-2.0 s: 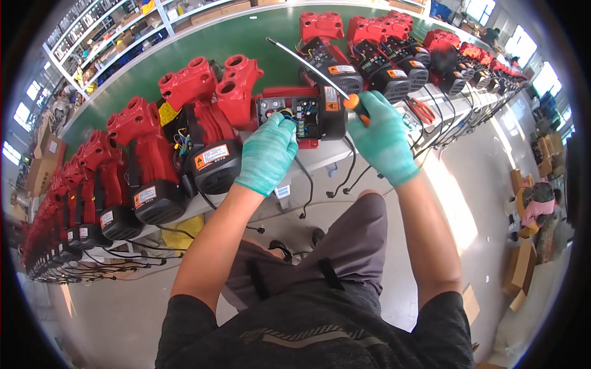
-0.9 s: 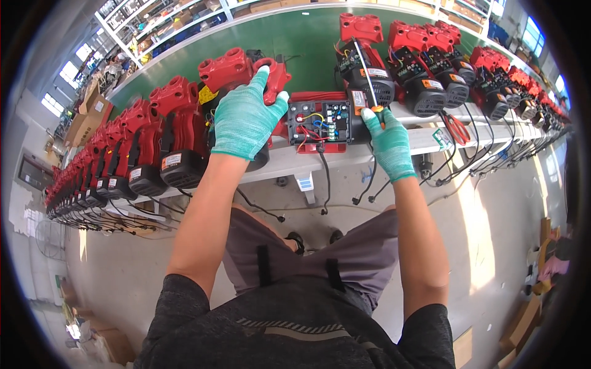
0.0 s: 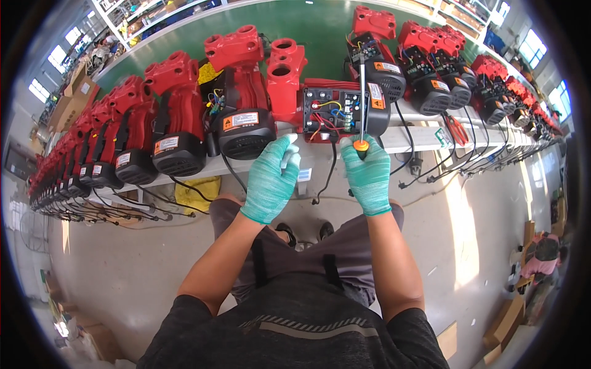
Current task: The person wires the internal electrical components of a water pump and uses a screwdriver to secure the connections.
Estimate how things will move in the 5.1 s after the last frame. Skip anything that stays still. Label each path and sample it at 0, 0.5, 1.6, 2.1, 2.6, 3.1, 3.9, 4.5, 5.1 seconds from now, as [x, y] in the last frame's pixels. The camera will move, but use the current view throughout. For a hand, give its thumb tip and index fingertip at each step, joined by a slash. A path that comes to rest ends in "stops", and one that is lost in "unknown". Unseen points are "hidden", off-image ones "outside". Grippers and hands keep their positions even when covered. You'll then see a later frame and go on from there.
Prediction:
orange and black screwdriver: [361, 141] [349, 154] [367, 144] [377, 152] [426, 163] [422, 147] [413, 122] stops
left hand: [295, 158]/[294, 139] [316, 146]/[307, 131] [327, 142]/[333, 129] [330, 138]/[328, 133] [326, 143]/[329, 137] [327, 140]/[328, 134] [328, 145]/[329, 139] stops
right hand: [342, 142]/[346, 145] [327, 153]/[325, 155] [342, 137]/[340, 138] [359, 141]/[356, 135] [426, 169]/[425, 159] [391, 129]/[393, 117] [356, 139]/[346, 157] [342, 144]/[337, 162] [343, 143]/[347, 140]

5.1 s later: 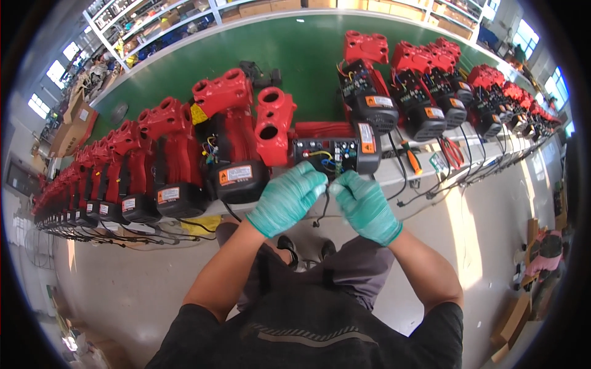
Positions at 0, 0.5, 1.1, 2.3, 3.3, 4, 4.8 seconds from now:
black cylindrical capacitor with leads: hidden hidden hidden [331, 251] [309, 237] [294, 231] hidden
left hand: [321, 187]/[322, 181] [321, 206]/[328, 192] [326, 204]/[333, 192] [328, 262]/[331, 234] [298, 245]/[309, 219] [307, 228]/[311, 223] [316, 195]/[319, 176]
right hand: [333, 189]/[337, 186] [306, 86]/[315, 83] [265, 93]/[267, 85] [323, 267]/[321, 247] [336, 216]/[332, 211] [328, 225]/[327, 214] [335, 228]/[329, 217]

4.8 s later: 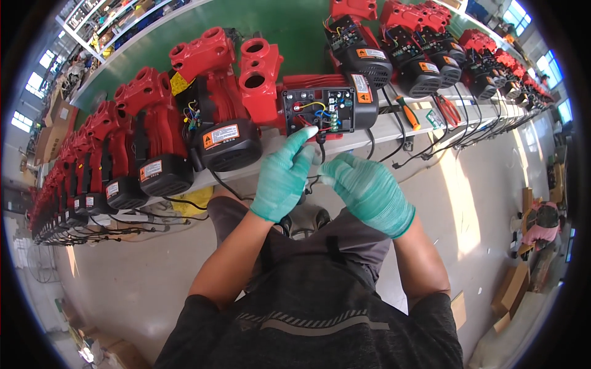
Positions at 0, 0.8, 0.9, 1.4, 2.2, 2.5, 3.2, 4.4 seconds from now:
left hand: [312, 154]/[313, 134] [315, 138]/[317, 135] stops
right hand: [336, 187]/[329, 175] [337, 148]/[333, 139] [338, 145]/[335, 137] [330, 144]/[332, 138] [330, 147]/[331, 130] [332, 143]/[330, 130] [330, 145]/[330, 127] [329, 132]/[326, 142]

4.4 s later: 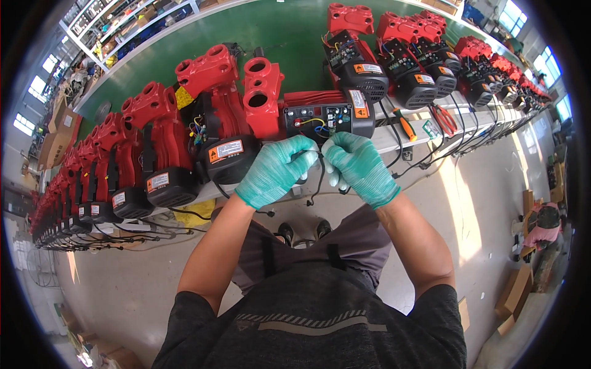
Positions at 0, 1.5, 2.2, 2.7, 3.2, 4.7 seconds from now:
left hand: [314, 156]/[318, 154] [311, 153]/[316, 153] [314, 154]/[316, 150] [315, 152]/[319, 149] [314, 155]/[318, 151] [311, 147]/[312, 138]
right hand: [328, 146]/[325, 156] [323, 159]/[323, 153] [328, 158]/[326, 149] [332, 155]/[329, 144] [328, 149]/[326, 161] [329, 150]/[330, 136]

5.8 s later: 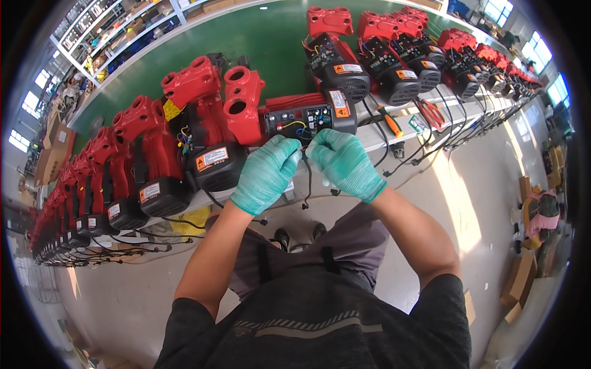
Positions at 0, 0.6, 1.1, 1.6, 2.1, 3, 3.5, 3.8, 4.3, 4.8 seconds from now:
orange and black screwdriver: [384, 113] [384, 113] [384, 113] [384, 113] [397, 128] [408, 191] [369, 186] [339, 199] [336, 193] [345, 189]
left hand: [298, 155]/[299, 146] [298, 153]/[299, 145] [298, 154]/[298, 144] [299, 155]/[301, 146] [297, 154]/[296, 147] [303, 147]/[300, 142] [305, 147]/[302, 144] [306, 145]/[302, 141] [306, 142]/[303, 139] [306, 140]/[302, 136]
right hand: [314, 150]/[313, 151] [311, 150]/[310, 155] [316, 147]/[313, 156] [313, 152]/[316, 146] [380, 122]/[385, 121] [442, 218]/[466, 201] [394, 210]/[419, 198] [354, 225]/[364, 215] [365, 220]/[361, 202] [376, 223]/[374, 194]

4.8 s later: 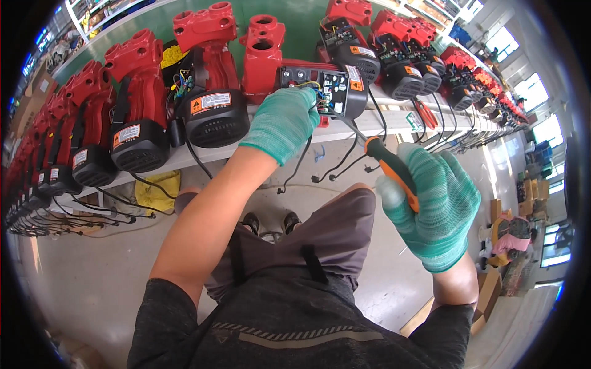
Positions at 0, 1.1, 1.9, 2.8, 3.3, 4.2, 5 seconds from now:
orange and black screwdriver: [372, 145] [373, 156] [370, 156] [370, 156] [365, 155] [367, 160] [361, 165]
right hand: [393, 191]/[401, 155] [380, 194]/[391, 171] [377, 196]/[386, 171] [376, 200]/[386, 180] [371, 207]/[374, 181] [382, 206]/[379, 177] [377, 202]/[371, 178]

